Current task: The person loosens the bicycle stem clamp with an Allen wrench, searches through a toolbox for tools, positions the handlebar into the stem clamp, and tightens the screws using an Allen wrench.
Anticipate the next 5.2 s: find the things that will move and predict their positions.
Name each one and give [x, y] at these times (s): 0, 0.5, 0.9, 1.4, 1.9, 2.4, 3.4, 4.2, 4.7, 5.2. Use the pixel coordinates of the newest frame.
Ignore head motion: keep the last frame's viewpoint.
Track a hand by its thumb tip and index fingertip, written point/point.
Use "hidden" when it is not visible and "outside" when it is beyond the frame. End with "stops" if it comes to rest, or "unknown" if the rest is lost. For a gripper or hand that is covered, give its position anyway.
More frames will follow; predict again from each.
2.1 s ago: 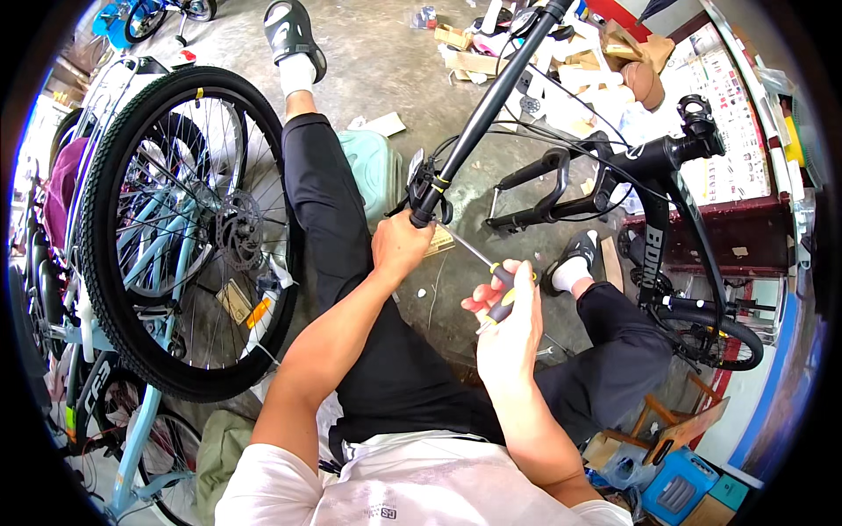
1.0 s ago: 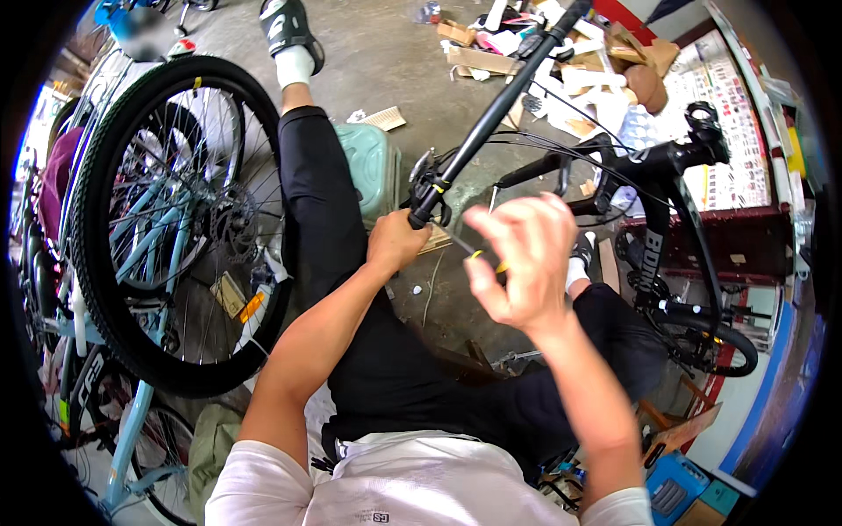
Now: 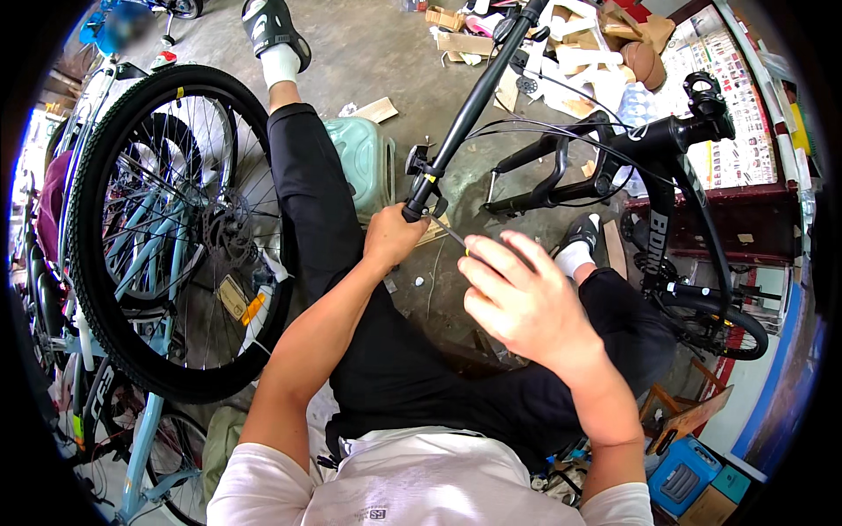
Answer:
black bicycle handlebar: [474, 101] [470, 106] [466, 107] [469, 108] [473, 99] [472, 105] [467, 120] [485, 103] [469, 123] [485, 125]
black and yellow T-handle Allen wrench: [463, 243] [460, 245] [455, 238] [453, 235] [442, 165] [422, 167] [357, 243] [384, 176] [429, 196] [509, 256]
left hand: [422, 221]/[411, 224] [425, 220]/[414, 220] [421, 216]/[410, 218] [421, 212]/[408, 212] [420, 215]/[405, 219] [424, 213]/[416, 207] [427, 213]/[414, 204] [423, 222]/[408, 216] [432, 212]/[404, 211] [430, 197]/[428, 228]
right hand: [479, 307]/[484, 296] [468, 283]/[473, 283] [477, 275]/[461, 267] [466, 283]/[456, 248] [463, 175]/[465, 132] [427, 188]/[417, 148] [410, 244]/[398, 234] [425, 179]/[414, 162] [463, 207]/[456, 184] [541, 279]/[543, 257]

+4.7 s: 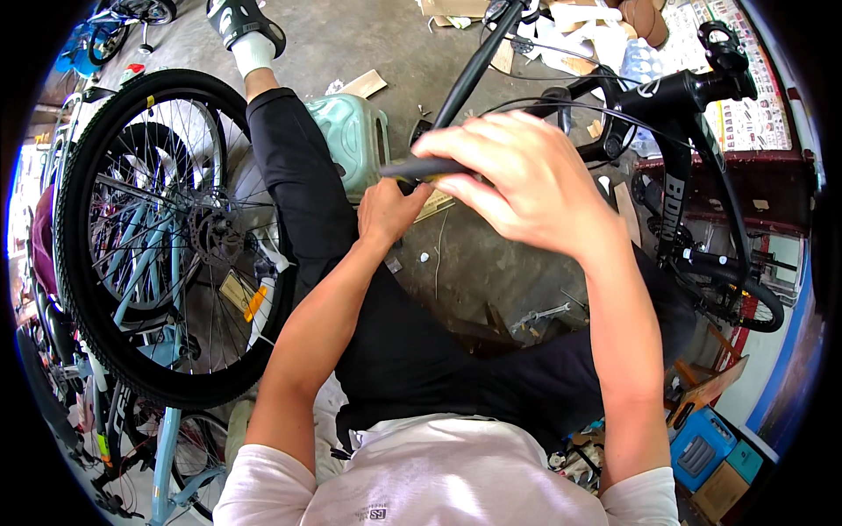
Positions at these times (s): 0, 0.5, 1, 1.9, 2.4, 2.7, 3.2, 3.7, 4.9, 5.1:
black bicycle handlebar: [464, 87] [482, 88] [480, 94] [488, 92] [482, 87] [481, 84] [468, 103] [466, 145] hidden hidden
black and yellow T-handle Allen wrench: [424, 170] [517, 228] [506, 205] [505, 225] [492, 214] [498, 231] [498, 231] [498, 231] hidden hidden
left hand: [431, 185]/[403, 186] [428, 169]/[428, 202] [429, 170]/[427, 206] [427, 176]/[429, 206] [426, 169]/[433, 208] [418, 169]/[424, 207] [403, 187]/[406, 208] [412, 215]/[401, 219] [431, 255]/[426, 240] [418, 256]/[412, 243]
right hand: [456, 182]/[446, 156] [551, 256]/[553, 232] [542, 238]/[533, 216] [512, 231]/[511, 233] [495, 238]/[495, 231] [534, 275]/[530, 254] [570, 235]/[570, 209] [744, 200]/[756, 192] [500, 366]/[497, 364] [480, 364]/[477, 365]

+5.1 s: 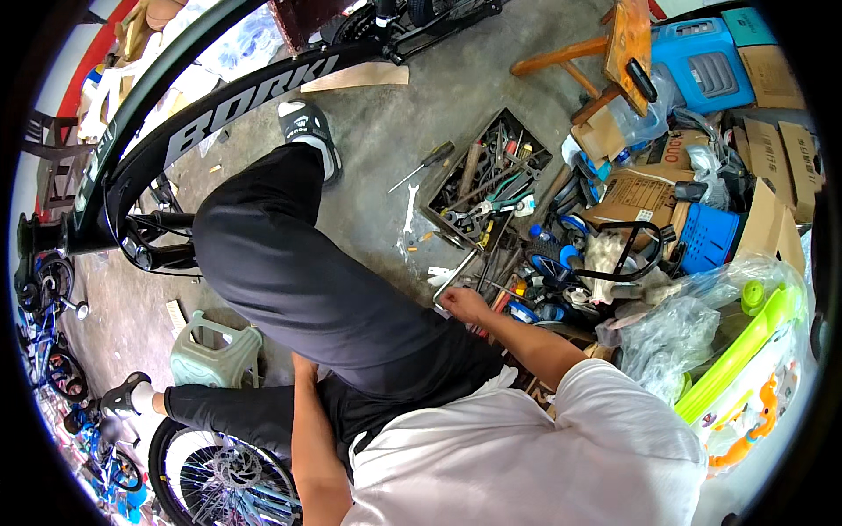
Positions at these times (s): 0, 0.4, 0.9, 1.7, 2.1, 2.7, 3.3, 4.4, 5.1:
wooden-handled hammer: [470, 170] [470, 170] [470, 170] [470, 170] [476, 177] [487, 192] [506, 166] [507, 167] [497, 170]
left hand: [306, 329]/[299, 324] [309, 328]/[305, 323] [307, 330]/[304, 326] [302, 335]/[302, 332] [297, 336]/[299, 333] [210, 163]/[217, 116] [472, 148]/[465, 127] [490, 156]/[488, 121] [474, 156]/[463, 134]
right hand: [440, 300]/[443, 299] [441, 304]/[445, 305] [448, 305]/[451, 305] [475, 185]/[473, 181] [484, 194]/[465, 178] [501, 210]/[489, 189] [503, 214]/[523, 208] [447, 194]/[489, 187] [497, 202]/[497, 203]

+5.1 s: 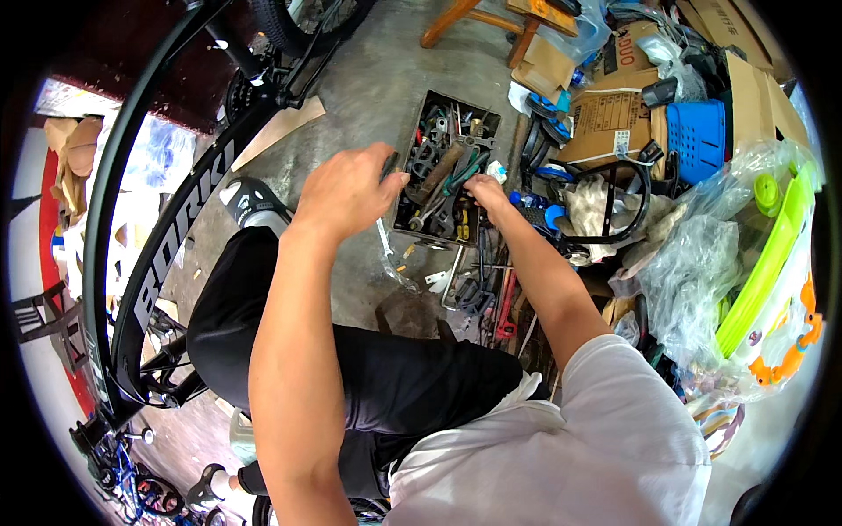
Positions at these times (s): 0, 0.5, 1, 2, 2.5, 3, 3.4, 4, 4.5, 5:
black and yellow T-handle Allen wrench: hidden hidden hidden [484, 169] [216, 167] outside outside [165, 522] [161, 525] [156, 522]
black bicycle stem and fork: hidden hidden hidden hidden [96, 470] [96, 470] [97, 433] [95, 433] [99, 436] [97, 440]
left hand: [399, 178]/[381, 157] [402, 176]/[386, 160] [401, 173]/[383, 167] [395, 169]/[383, 152] [216, 313]/[116, 249] outside outside outside outside outside
right hand: [465, 185]/[466, 185] [453, 202]/[456, 182] [458, 201]/[459, 190] [500, 141]/[496, 153] [215, 59]/[225, 88] [146, 508]/[134, 501] [122, 444]/[87, 418] [124, 450]/[92, 413] [124, 450]/[93, 416] [126, 458]/[96, 418]

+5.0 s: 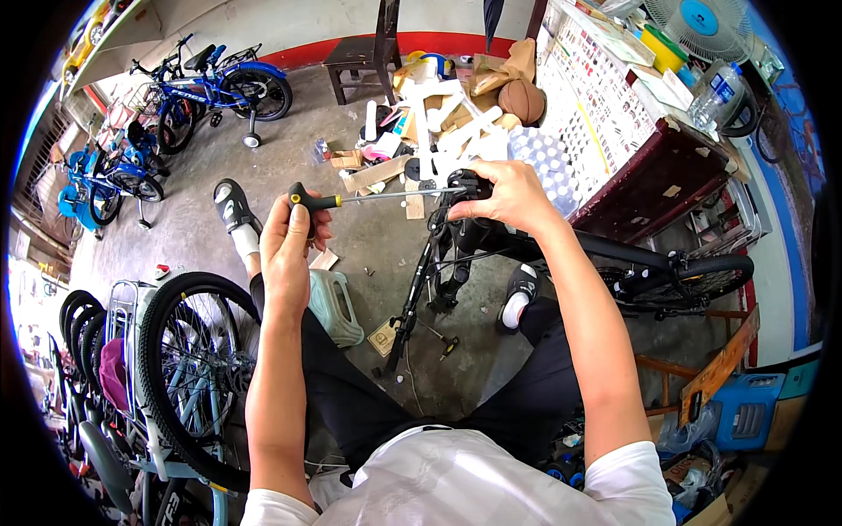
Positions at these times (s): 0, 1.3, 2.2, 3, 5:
black and yellow T-handle Allen wrench: [338, 200] [332, 201] [337, 176] [333, 190] [333, 166]
left hand: [298, 205]/[315, 197] [300, 215]/[303, 191] [294, 209]/[328, 160] [351, 191]/[358, 175] [354, 167]/[367, 155]

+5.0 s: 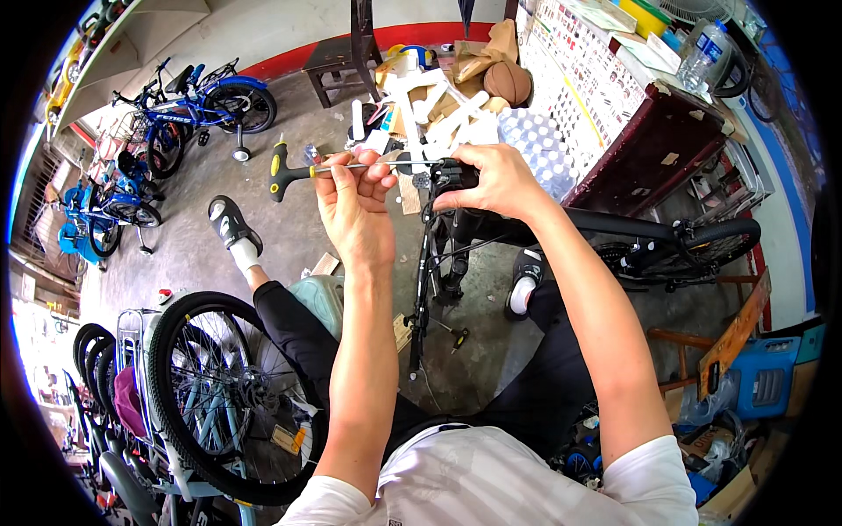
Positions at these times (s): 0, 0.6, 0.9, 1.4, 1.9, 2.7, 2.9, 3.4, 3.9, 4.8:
black and yellow T-handle Allen wrench: [313, 171] [310, 167] [310, 161] [297, 178] [331, 189] [342, 182] [344, 187] [344, 184] [333, 176] [344, 160]
black bicycle stem and fork: [454, 176] [454, 175] [453, 175] [461, 176] [469, 178] [477, 176] stops
left hand: [334, 170]/[346, 156] [336, 159]/[348, 149] [337, 161]/[350, 144] [321, 172]/[338, 156] [349, 188]/[370, 176] [366, 180]/[385, 180] [372, 176]/[383, 175] [370, 174]/[384, 175] [356, 170]/[376, 161] [369, 161]/[387, 158]
right hand: [436, 209]/[459, 173] [435, 208]/[460, 174] [442, 206]/[456, 169] [445, 141]/[464, 162] [437, 146]/[455, 162] [447, 138]/[459, 157] stops

